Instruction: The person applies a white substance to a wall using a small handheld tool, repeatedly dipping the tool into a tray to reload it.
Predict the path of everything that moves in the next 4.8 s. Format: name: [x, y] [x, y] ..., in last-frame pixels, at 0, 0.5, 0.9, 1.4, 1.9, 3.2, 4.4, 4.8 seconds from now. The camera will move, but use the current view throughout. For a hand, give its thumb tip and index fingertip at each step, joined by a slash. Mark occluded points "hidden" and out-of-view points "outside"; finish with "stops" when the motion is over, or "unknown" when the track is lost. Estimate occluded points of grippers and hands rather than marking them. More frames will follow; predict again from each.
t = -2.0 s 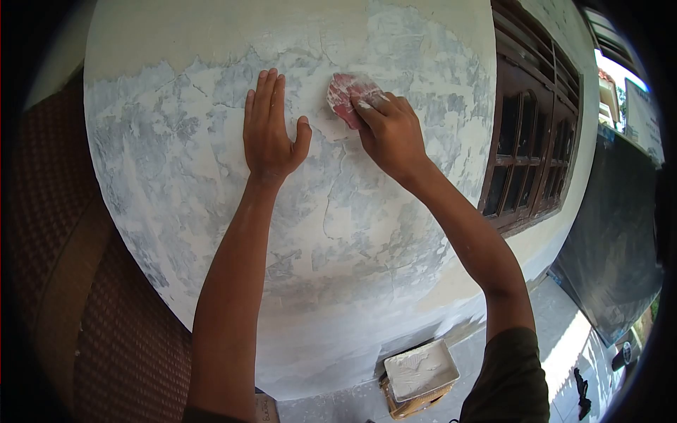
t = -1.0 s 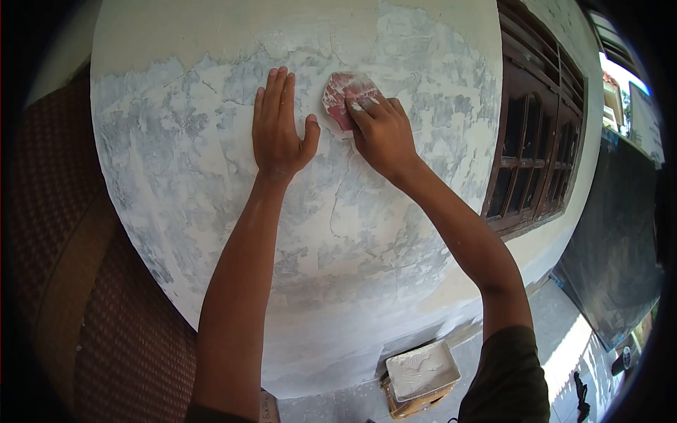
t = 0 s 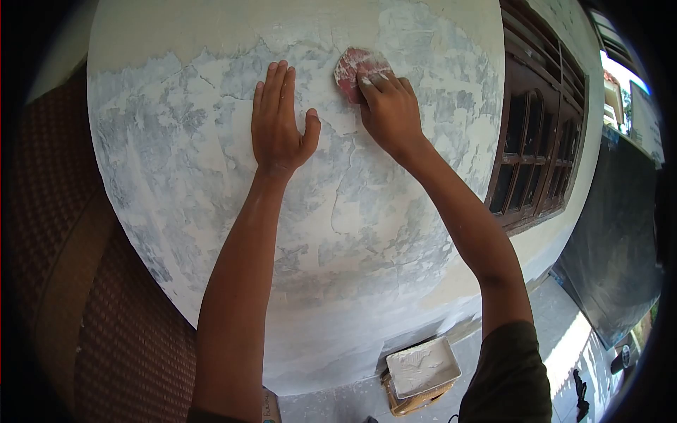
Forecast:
red plastic putty scraper: [360, 73] [351, 78] [352, 18] [368, 14] [362, 29] [352, 91] [401, 210] [455, 273]
right hand: [366, 88]/[360, 76] [359, 97]/[353, 84] [361, 40]/[354, 28] [377, 34]/[370, 21] [371, 49]/[363, 34] [362, 117]/[350, 96] [408, 221]/[401, 217] [461, 276]/[454, 271]

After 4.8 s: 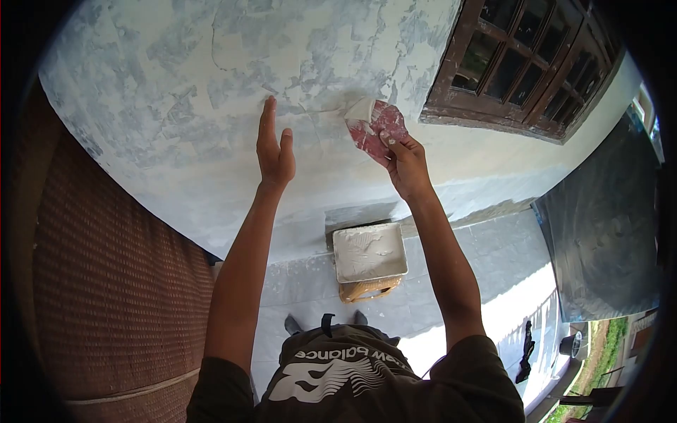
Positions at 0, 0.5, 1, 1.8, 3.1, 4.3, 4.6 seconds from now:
red plastic putty scraper: [376, 130] [397, 214] [385, 261] [388, 280] [391, 269] [358, 241] [352, 242]
left hand: [286, 129]/[274, 98] [361, 213]/[350, 193] [352, 249]/[345, 235] [349, 274]/[342, 261] [341, 275]/[335, 263] [339, 271]/[333, 258] [337, 271]/[331, 260]
right hand: [384, 135]/[376, 127] [402, 216]/[396, 215] [388, 267]/[387, 267] [390, 283]/[387, 284] [396, 270]/[393, 270] [360, 240]/[361, 237] [353, 240]/[354, 236]

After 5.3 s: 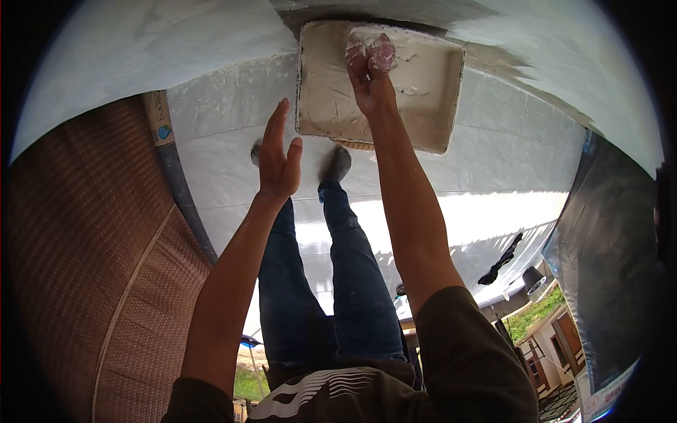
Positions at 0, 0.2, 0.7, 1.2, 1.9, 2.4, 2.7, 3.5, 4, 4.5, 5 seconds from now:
red plastic putty scraper: [371, 53] [387, 79] [496, 134] hidden hidden hidden hidden hidden hidden hidden hidden
left hand: [299, 136]/[285, 102] [302, 135]/[288, 95] [327, 173]/outside unknown
right hand: [372, 59]/[368, 51] [389, 85]/[382, 77] [503, 157]/[492, 127] unknown

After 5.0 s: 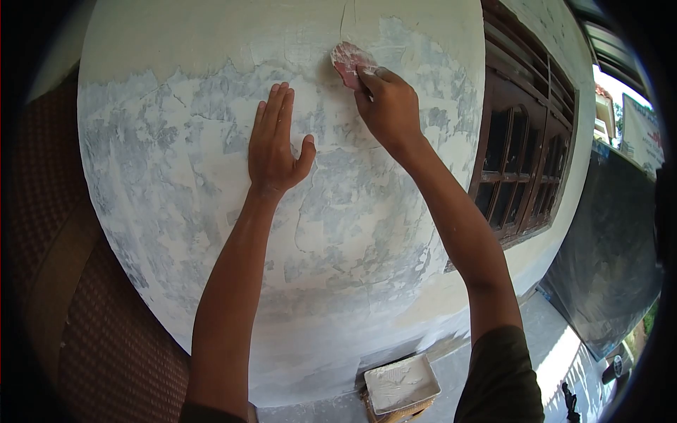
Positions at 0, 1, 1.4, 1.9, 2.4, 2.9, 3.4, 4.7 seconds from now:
red plastic putty scraper: [353, 65] [342, 81] [365, 40] [353, 31] [347, 21] [360, 32] [353, 38] [345, 105]
right hand: [364, 78]/[361, 67] [354, 94]/[349, 79] [375, 62]/[370, 48] [367, 54]/[364, 45] [363, 40]/[361, 35] [372, 54]/[367, 42] [369, 62]/[363, 53] [359, 119]/[350, 99]

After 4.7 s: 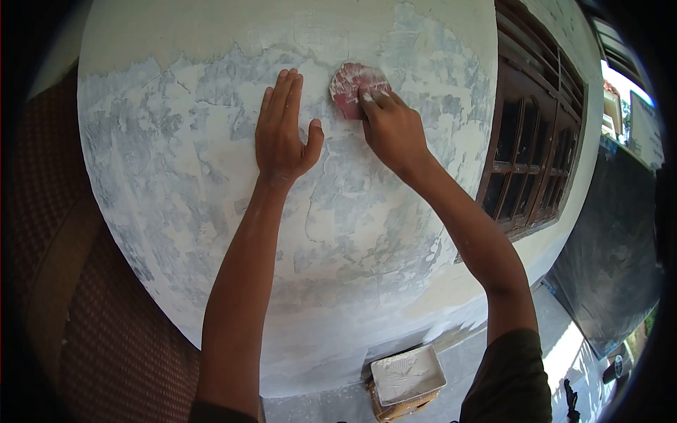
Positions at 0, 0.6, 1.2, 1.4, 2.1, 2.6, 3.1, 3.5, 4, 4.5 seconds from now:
red plastic putty scraper: [358, 90] [353, 71] [358, 89] [364, 8] [354, 12] [376, 24] [382, 26] [376, 38] [370, 72] [357, 80]
right hand: [372, 104]/[363, 83] [369, 86]/[366, 83] [375, 110]/[371, 95] [378, 38]/[377, 29] [373, 36]/[369, 29] [393, 50]/[389, 43] [398, 51]/[396, 46] [390, 62]/[383, 44] [388, 98]/[380, 81] [376, 106]/[371, 98]

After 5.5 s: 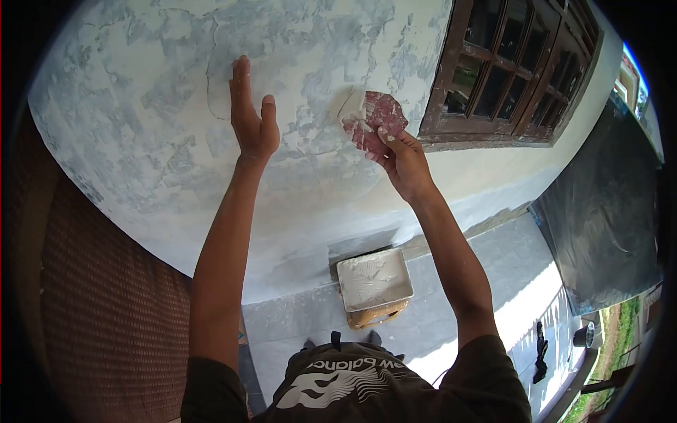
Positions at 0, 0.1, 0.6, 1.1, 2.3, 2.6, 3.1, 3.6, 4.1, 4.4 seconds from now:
red plastic putty scraper: [374, 124] [386, 144] [409, 218] [394, 277] [400, 319] [399, 296] [376, 277] [359, 278] [365, 269] [361, 269]
left hand: [269, 92]/[246, 59] [303, 126]/[281, 93] [376, 217]/[362, 195] [371, 268]/[360, 253] [359, 295]/[350, 283] [357, 293]/[348, 282] [352, 292]/[343, 281] [343, 291]/[334, 281] [339, 291]/[331, 281] unknown
right hand: [381, 131]/[371, 124] [393, 152]/[384, 145] [413, 222]/[408, 220] [395, 281]/[393, 283] [401, 320]/[401, 322] [401, 295]/[398, 295] [379, 282]/[378, 280] [357, 279]/[356, 279] [364, 269]/[362, 269] [361, 270]/[358, 269]

